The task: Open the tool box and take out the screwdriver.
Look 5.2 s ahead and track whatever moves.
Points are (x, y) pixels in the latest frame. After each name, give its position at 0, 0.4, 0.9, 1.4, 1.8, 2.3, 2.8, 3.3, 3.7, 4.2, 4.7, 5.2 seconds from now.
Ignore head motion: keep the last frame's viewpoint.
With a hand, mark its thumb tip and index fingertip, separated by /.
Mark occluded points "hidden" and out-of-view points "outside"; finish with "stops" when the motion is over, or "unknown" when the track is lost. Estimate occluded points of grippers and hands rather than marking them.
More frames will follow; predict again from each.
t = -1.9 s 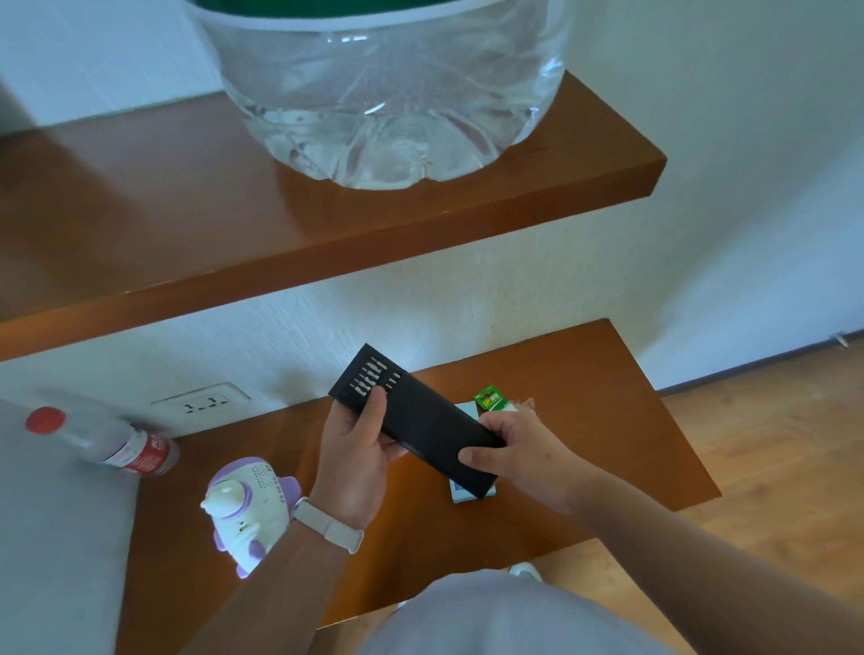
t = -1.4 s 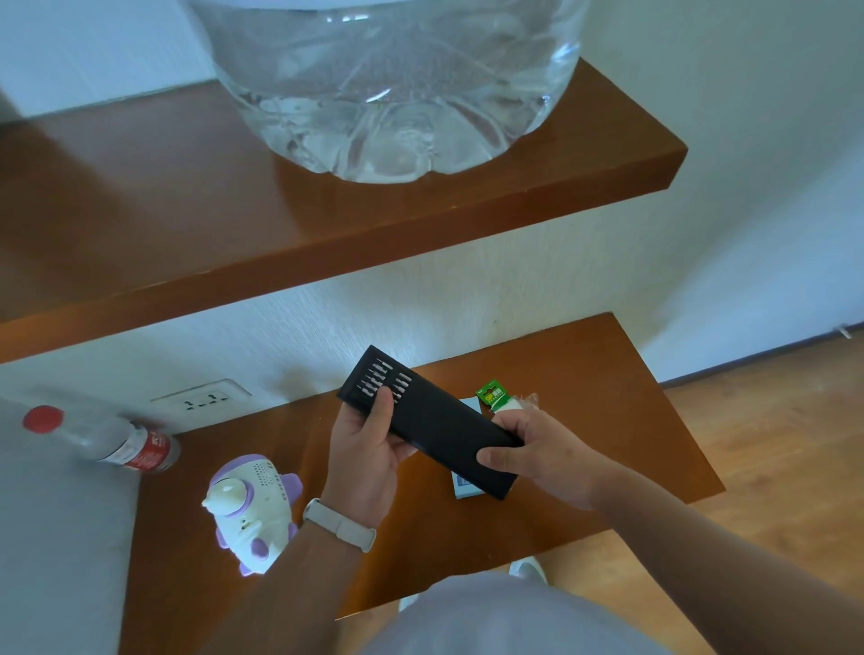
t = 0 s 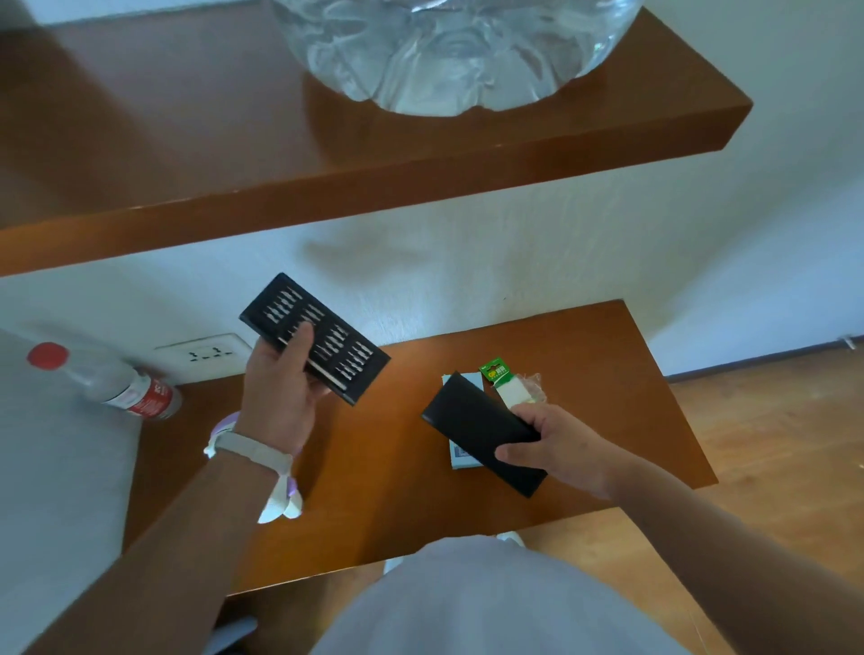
black screwdriver bit tray: (316, 339) (326, 375) (295, 431) (283, 479) (295, 481) (307, 458) (400, 433) (442, 423) (452, 427) (457, 435) (455, 440) (462, 451)
black tool box cover: (485, 434) (457, 427) (392, 425) (364, 431) (368, 437) (437, 480) stops
silver screwdriver: (324, 371) (328, 407) (296, 464) (274, 512) (285, 515) (303, 498) (384, 453) (427, 445) (433, 445) (439, 455) (436, 459) (444, 471)
left hand: (308, 326)/(313, 315) (317, 358)/(319, 348) (294, 423)/(295, 408) (281, 468)/(286, 446) (294, 469)/(298, 448) (307, 449)/(308, 429) (394, 436)/(403, 407) (434, 426)/(445, 398) (442, 428)/(452, 404) (448, 434)/(460, 416) (444, 437)/(454, 420) (452, 450)/(462, 430)
right hand: (488, 447)/(491, 440) (473, 435)/(472, 434) (423, 445)/(421, 442) (393, 453)/(393, 436) (384, 460)/(400, 431) (377, 440)/(380, 421) (398, 416)/(392, 400) (447, 406)/(434, 393) (453, 404)/(447, 400) (460, 408)/(470, 414) (458, 414)/(458, 416) (465, 428)/(470, 431)

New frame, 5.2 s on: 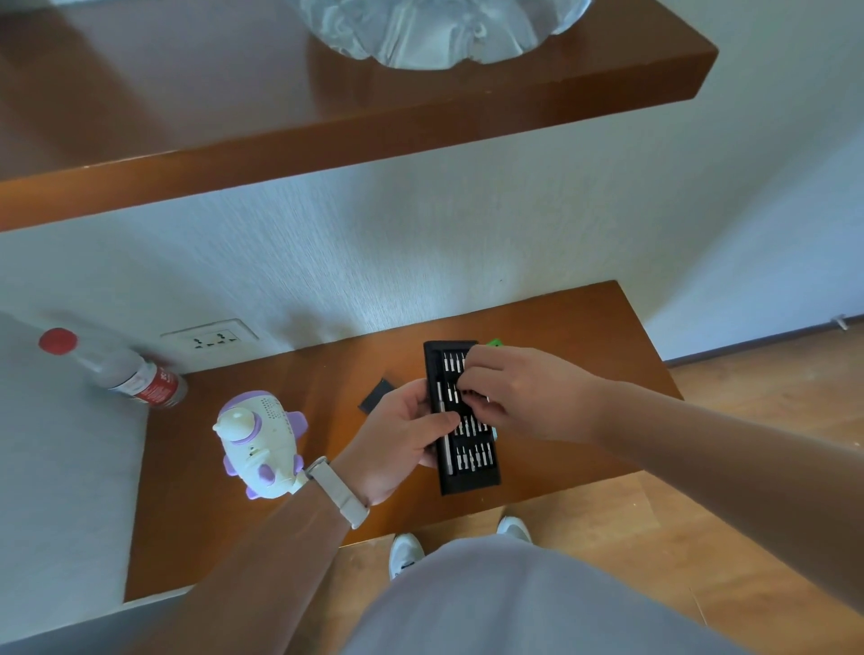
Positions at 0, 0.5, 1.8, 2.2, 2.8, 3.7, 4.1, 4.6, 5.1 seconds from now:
black screwdriver bit tray: (462, 416) (476, 408) (480, 382) (483, 379) (510, 381) (515, 386) (478, 393) (370, 424) (337, 448)
silver screwdriver: (445, 435) (452, 427) (451, 405) (450, 404) (471, 398) (473, 404) (452, 410) (336, 428) (294, 469)
small metal screwdriver bit: hidden hidden (514, 348) (509, 387) hidden hidden hidden hidden hidden
left hand: (453, 415)/(462, 396) (460, 407)/(467, 389) (456, 386)/(467, 367) (456, 382)/(467, 363) (482, 389)/(466, 353) (481, 380)/(465, 367) (448, 386)/(453, 384) (324, 406)/(327, 401) (286, 446)/(288, 446)
right hand: (464, 391)/(469, 396) (473, 387)/(465, 378) (516, 345)/(511, 350) (505, 347)/(480, 375) (485, 379)/(474, 359) (490, 379)/(480, 367) (467, 384)/(457, 379) (387, 418)/(385, 420) (356, 444)/(361, 445)

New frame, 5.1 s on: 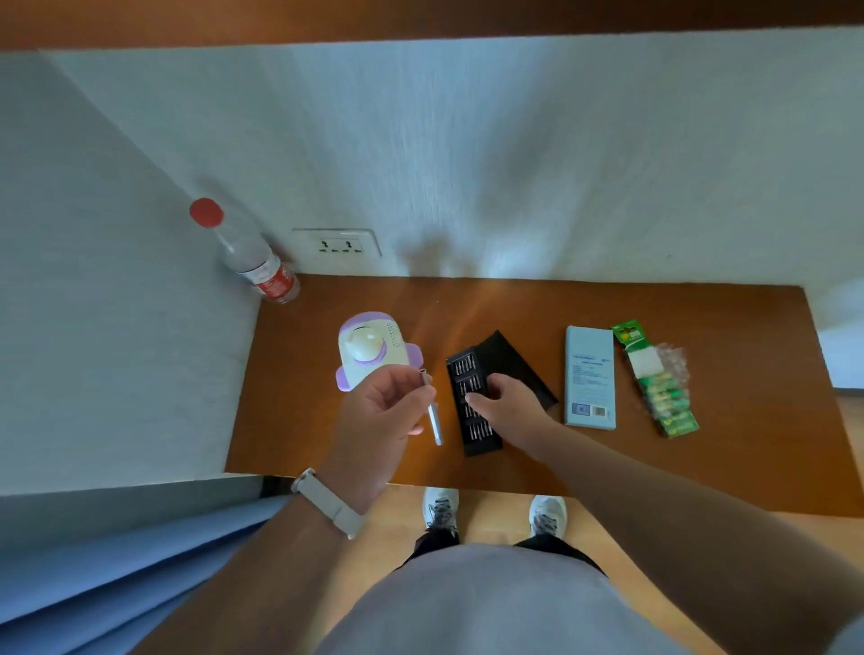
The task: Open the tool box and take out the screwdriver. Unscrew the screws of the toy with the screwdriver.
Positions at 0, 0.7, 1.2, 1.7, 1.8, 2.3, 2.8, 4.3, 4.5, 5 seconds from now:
black screwdriver bit tray: (473, 401) (483, 382) (476, 392) (479, 387) (514, 396) stops
silver screwdriver: (433, 413) (447, 422) (450, 429) (451, 431) (453, 431) (489, 408) (570, 401) (671, 372) (670, 380) (663, 382)
small metal screwdriver bit: hidden hidden hidden hidden hidden hidden hidden (715, 374) (706, 381) (676, 379)
left hand: (427, 386)/(432, 387) (443, 396)/(445, 397) (446, 403)/(448, 404) (446, 405)/(449, 405) (447, 404)/(450, 405) (485, 379)/(492, 378) (580, 368)/(588, 367) (667, 364)/(682, 370) (664, 369)/(681, 382) (651, 373)/(686, 377)
right hand: (468, 394)/(470, 395) (481, 375)/(492, 373) (473, 386)/(484, 386) (483, 377)/(498, 385) (489, 375)/(502, 385) (555, 381)/(535, 369) (636, 375)/(637, 365) (715, 368)/(719, 382) (708, 378)/(714, 389) (674, 370)/(674, 381)

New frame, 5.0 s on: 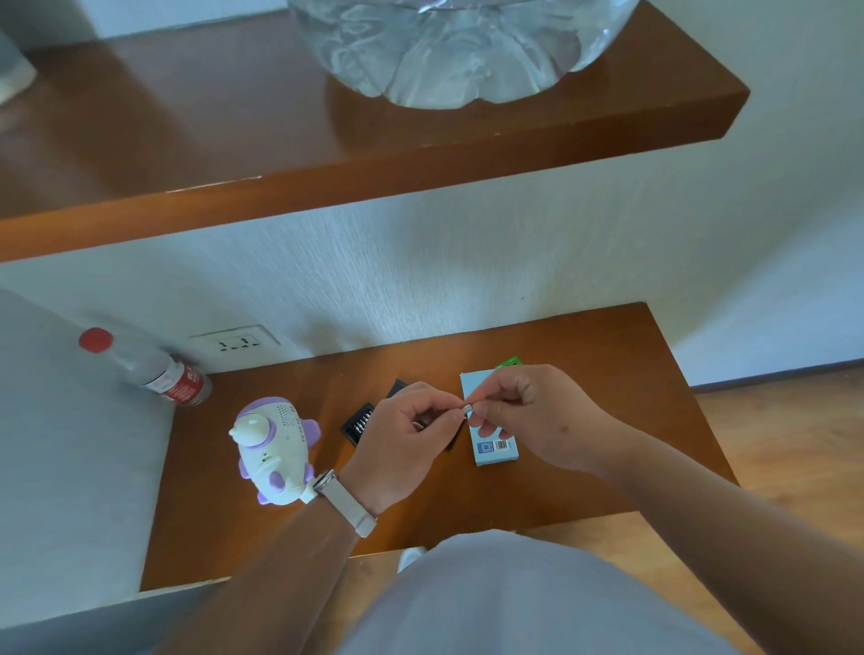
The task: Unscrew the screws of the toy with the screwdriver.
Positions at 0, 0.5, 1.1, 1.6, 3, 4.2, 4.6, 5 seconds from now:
silver screwdriver: (464, 412) (437, 425) (333, 437) (283, 427) (300, 415) (368, 415) (379, 405) (388, 400)
small metal screwdriver bit: (470, 408) (427, 378) (304, 414) (269, 412) (283, 395) (302, 411) (316, 407) (335, 405)
white and purple toy: (274, 450) (274, 450) (274, 450) (274, 450) (238, 430) (261, 393) (257, 397) (272, 393)
left hand: (461, 406)/(474, 405) (429, 391)/(436, 389) (316, 426)/(322, 425) (228, 456)/(212, 447) (228, 436)/(233, 407) (268, 409)/(222, 369) (285, 411)/(209, 371) (303, 407)/(219, 366)
right hand: (471, 401)/(464, 410) (465, 397)/(460, 401) (331, 436)/(325, 454) (291, 434)/(281, 459) (308, 423)/(295, 441) (356, 417)/(369, 439) (368, 408)/(386, 425) (370, 398)/(398, 406)

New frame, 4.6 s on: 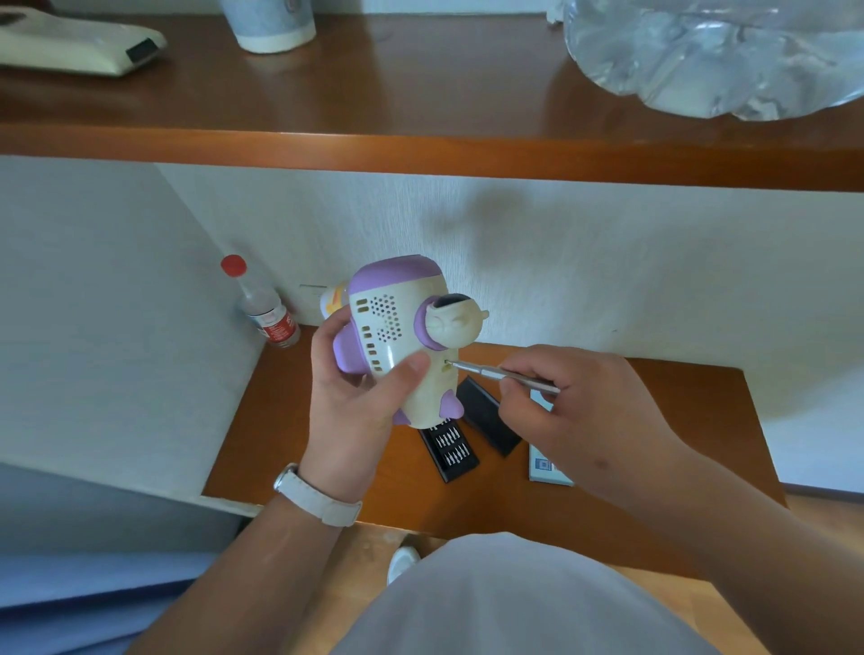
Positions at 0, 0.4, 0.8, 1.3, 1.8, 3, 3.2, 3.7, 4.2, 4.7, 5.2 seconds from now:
silver screwdriver: (510, 377) (521, 375) (536, 373) (554, 378) (587, 391) (655, 395) (656, 388) (621, 374) (586, 369) (565, 362) (569, 358)
small metal screwdriver bit: (452, 363) (470, 367) (485, 365) (505, 368) (535, 380) (600, 382) (599, 376) (566, 368) (529, 361) (513, 356) (521, 350)
white and purple toy: (402, 340) (415, 341) (432, 337) (453, 342) (481, 349) (537, 355) (532, 353) (506, 343) (474, 337) (459, 335) (466, 327)
left hand: (425, 359)/(363, 308) (438, 361)/(376, 305) (456, 358)/(394, 300) (480, 365)/(419, 301) (504, 370)/(450, 311) (571, 377)/(503, 318) (566, 370)/(497, 317) (534, 360)/(472, 305) (495, 351)/(441, 300) (487, 348)/(429, 299) (486, 340)/(433, 288)
right hand: (504, 376)/(508, 398) (507, 368)/(525, 384) (513, 362)/(536, 378) (531, 372)/(554, 381) (566, 384)/(597, 412) (631, 396)/(657, 401) (638, 384)/(647, 390) (599, 369)/(635, 392) (563, 355)/(593, 385) (547, 361)/(570, 367) (558, 343)/(601, 389)

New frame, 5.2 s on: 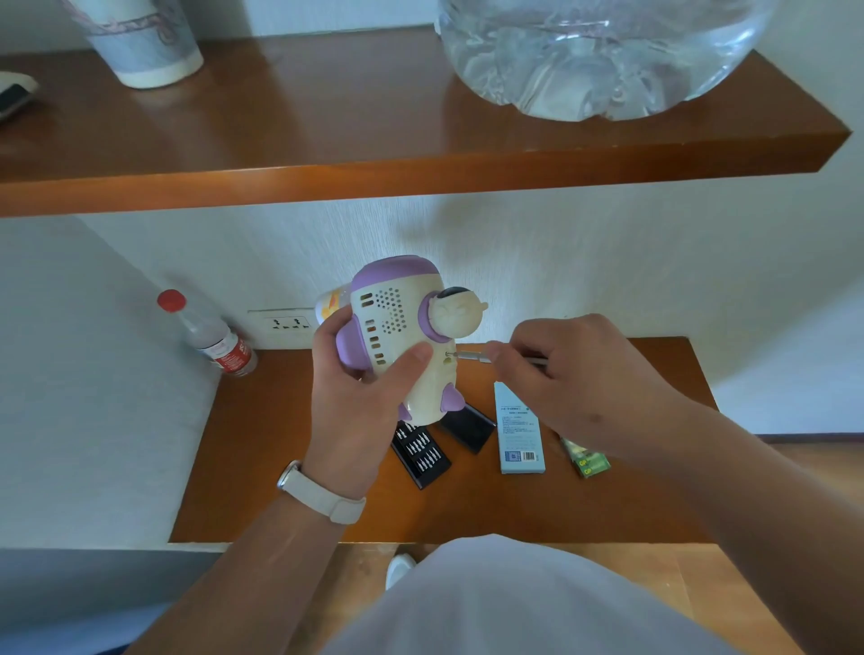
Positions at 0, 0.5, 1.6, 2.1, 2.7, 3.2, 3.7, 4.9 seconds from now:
silver screwdriver: (501, 358) (510, 360) (500, 365) (502, 366) (488, 362) (452, 410) (391, 437) (340, 458)
small metal screwdriver bit: (455, 355) (457, 355) (452, 361) (453, 361) (460, 348) (438, 396) (383, 424) hidden
white and purple toy: (401, 339) (400, 338) (398, 343) (401, 343) (378, 355) (320, 379) (251, 407) (265, 397)
left hand: (423, 349)/(364, 304) (421, 348)/(363, 304) (421, 358)/(369, 309) (422, 352)/(371, 310) (386, 357)/(345, 328) (323, 382)/(286, 360) (255, 403)/(231, 386) (273, 396)/(244, 372)
right hand: (489, 344)/(535, 383) (489, 350)/(521, 379) (484, 362)/(510, 372) (491, 354)/(512, 379) (507, 359)/(496, 389) (458, 420)/(456, 435) (394, 450)/(399, 450) (348, 406)/(346, 408)

